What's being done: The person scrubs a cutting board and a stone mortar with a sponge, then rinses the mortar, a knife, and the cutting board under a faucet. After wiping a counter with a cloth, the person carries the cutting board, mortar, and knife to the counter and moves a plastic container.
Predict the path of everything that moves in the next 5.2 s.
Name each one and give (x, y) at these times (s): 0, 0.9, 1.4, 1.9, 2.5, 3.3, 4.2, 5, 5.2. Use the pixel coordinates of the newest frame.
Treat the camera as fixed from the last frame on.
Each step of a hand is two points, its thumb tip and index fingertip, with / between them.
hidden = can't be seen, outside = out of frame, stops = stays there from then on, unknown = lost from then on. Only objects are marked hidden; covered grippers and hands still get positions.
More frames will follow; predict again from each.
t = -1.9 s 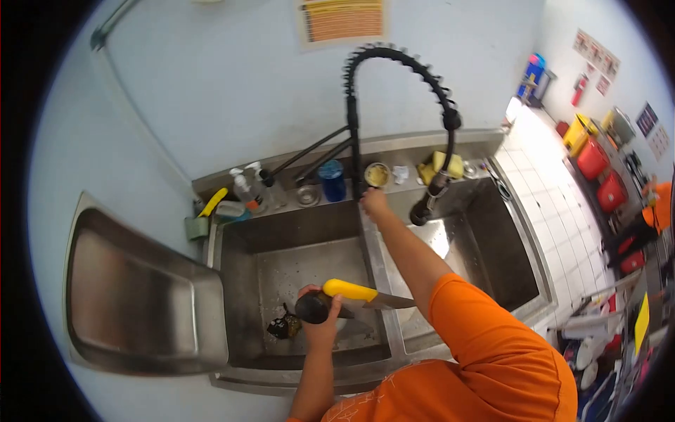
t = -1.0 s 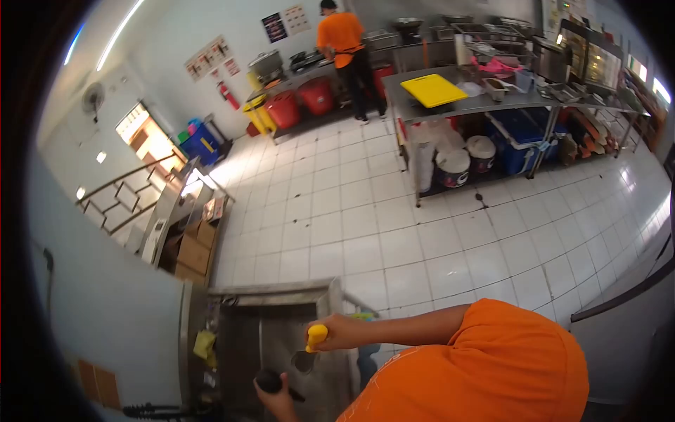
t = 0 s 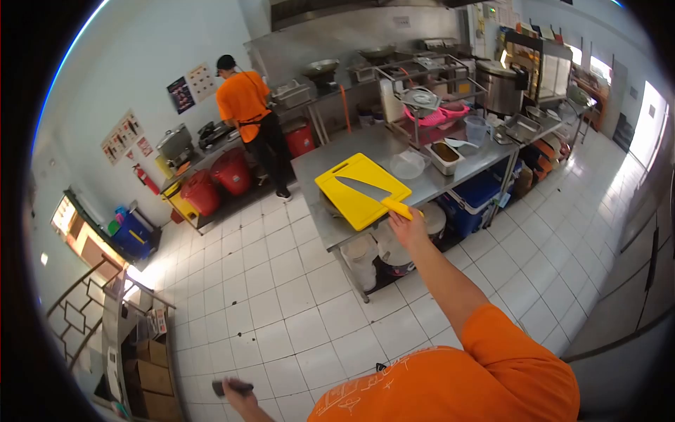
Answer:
yellow-handled knife: (378, 195) (371, 183) (371, 183) hidden hidden hidden hidden hidden hidden
black stone pestle: (232, 387) (348, 198) hidden hidden hidden hidden hidden hidden hidden
blue cloth: hidden hidden hidden hidden hidden (560, 97) (560, 97) (549, 91) (539, 84)
left hand: (223, 376)/(228, 378) (356, 201)/(338, 193) (376, 143)/(357, 138) (529, 155)/(521, 157) (554, 151)/(545, 151) (547, 165)/(540, 168) (580, 109)/(579, 111) (569, 101)/(568, 104) (574, 103)/(574, 108)
right hand: (409, 204)/(398, 203) (428, 204)/(424, 215) (555, 325)/(551, 331) (540, 327)/(537, 334) (587, 249)/(587, 252) (616, 202)/(617, 204) (601, 133)/(601, 135) (548, 91)/(547, 89) (539, 84)/(539, 83)

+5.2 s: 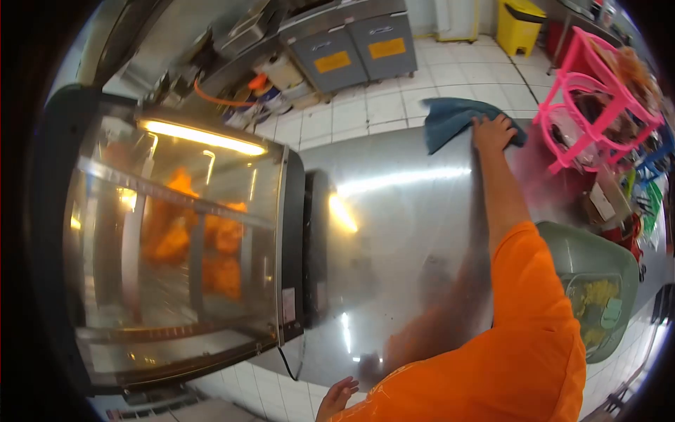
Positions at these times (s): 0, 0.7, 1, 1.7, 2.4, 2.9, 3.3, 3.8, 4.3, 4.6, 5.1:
blue cloth: (466, 121) (330, 237) (324, 356) (421, 360) (362, 319) outside outside outside outside outside outside
left hand: (350, 381)/(350, 377) outside outside outside outside outside outside outside outside outside outside
right hand: (475, 117)/(488, 111) (314, 277)/(314, 261) (337, 389)/(332, 377) (452, 357)/(455, 334) (378, 343)/(367, 324) outside outside outside outside outside outside

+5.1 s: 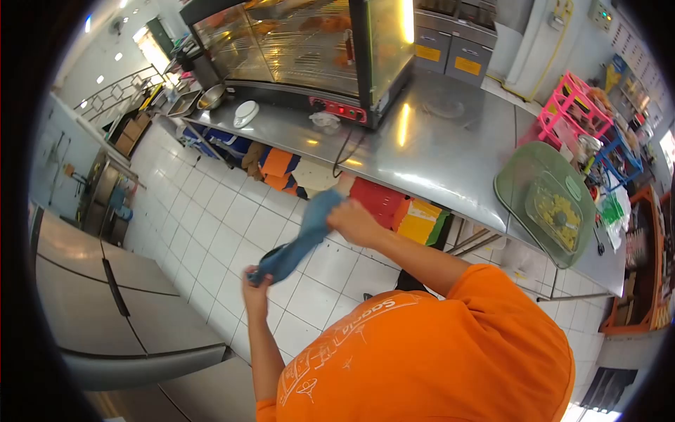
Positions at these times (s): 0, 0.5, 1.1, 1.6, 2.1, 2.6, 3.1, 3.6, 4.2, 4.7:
blue cloth: (301, 241) (350, 249) (454, 165) (468, 116) (474, 95) (479, 63) (442, 119) (473, 72) (425, 168) (408, 186)
left hand: (273, 274)/(262, 267) (296, 244)/(285, 243) (439, 145)/(424, 121) (395, 145)/(391, 134) (368, 170)/(360, 163) (366, 160)/(362, 156) (425, 119)/(413, 104) (430, 47)/(444, 37) (375, 207)/(380, 206) (343, 215)/(338, 221)
right hand: (339, 226)/(339, 225) (392, 205)/(389, 203) (451, 157)/(465, 146) (468, 100)/(481, 96) (474, 96)/(484, 98) (487, 49)/(491, 59) (444, 69)/(454, 78) (520, 70)/(516, 58) (431, 232)/(429, 231) (425, 225)/(427, 232)

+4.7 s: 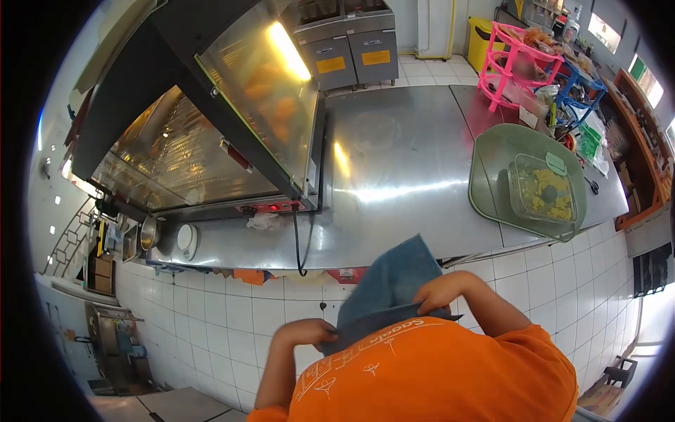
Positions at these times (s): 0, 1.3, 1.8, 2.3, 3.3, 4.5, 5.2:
blue cloth: (388, 293) (374, 114) (377, 123) (370, 130) hidden hidden hidden
left hand: (337, 334)/(336, 337) (333, 158)/(333, 159) (337, 176)/(335, 165) (325, 299)/(319, 285) (268, 399)/(272, 397) (169, 359)/(174, 360) (135, 334)/(138, 335)
right hand: (421, 308)/(426, 309) (409, 148)/(405, 148) (411, 160)/(409, 160) (409, 175)/(406, 165) (249, 297)/(258, 289) (142, 290)/(147, 289) (112, 269)/(114, 271)

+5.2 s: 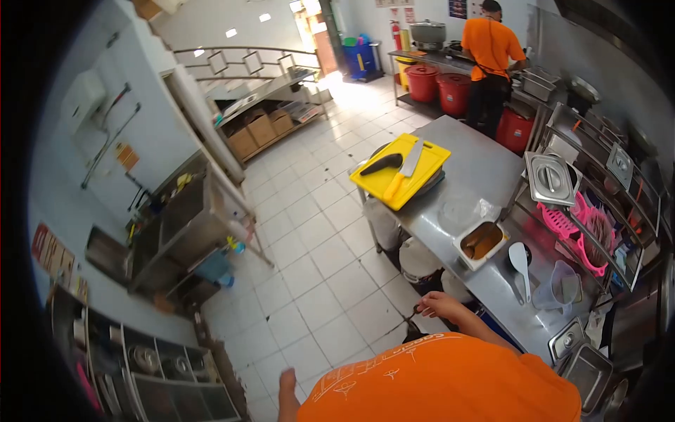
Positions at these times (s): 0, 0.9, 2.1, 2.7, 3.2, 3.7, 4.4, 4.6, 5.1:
yellow-handled knife: (407, 168) (410, 172) (406, 232) (415, 413) outside hidden hidden hidden hidden
black stone pestle: (384, 162) (384, 165) (378, 200) (403, 384) outside hidden hidden hidden hidden
yellow cutting board: (400, 170) (403, 173) (409, 228) (420, 406) outside hidden hidden hidden hidden
round stone mortar: (427, 184) (407, 173) (419, 226) (432, 404) outside hidden hidden hidden hidden
left hand: (294, 367)/(297, 369) (382, 156)/(386, 161) (413, 186)/(424, 188) (451, 359)/(460, 360) outside unknown
right hand: (420, 297)/(418, 302) (441, 185)/(433, 185) (424, 272)/(432, 275) outside outside unknown

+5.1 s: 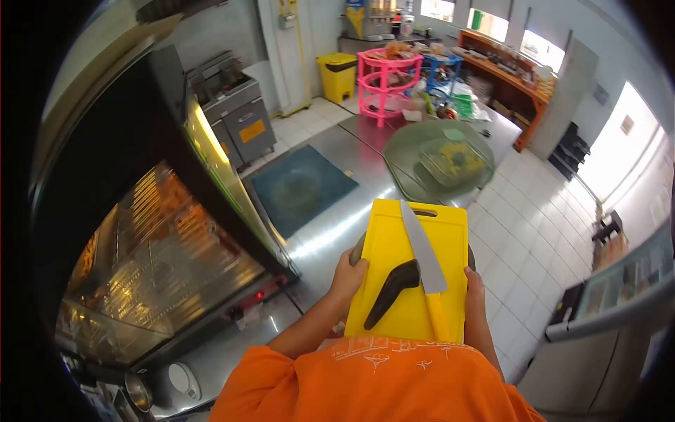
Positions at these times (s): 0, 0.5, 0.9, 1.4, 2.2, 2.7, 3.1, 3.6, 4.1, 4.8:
yellow-handled knife: (429, 270) (335, 172) (302, 178) (301, 172) (359, 209) (358, 234) (336, 229) (333, 222) stops
black stone pestle: (392, 290) (319, 211) (291, 212) (295, 206) (375, 245) (386, 256) (366, 244) (355, 241) (299, 185) (297, 179)
yellow cutting board: (410, 272) (326, 186) (296, 191) (297, 187) (352, 227) (360, 249) (344, 243) (341, 237) stops
round stone mortar: (411, 260) (321, 167) (290, 174) stops
left hand: (365, 257)/(357, 246) (288, 189)/(278, 188) (263, 200)/(253, 203) (277, 205)/(285, 220) (374, 253)/(370, 253) (398, 272)/(398, 274) (387, 253)/(389, 257) (368, 249)/(372, 254) (362, 348)/(366, 352) (370, 343)/(368, 350)
right hand: (469, 267)/(461, 266) (352, 153)/(355, 155) (315, 156)/(318, 157) (331, 169)/(336, 179) (395, 197)/(402, 205) (372, 199)/(384, 200) (339, 195)/(351, 192) (363, 237)/(352, 223) (307, 182)/(305, 172) (498, 328)/(501, 330)

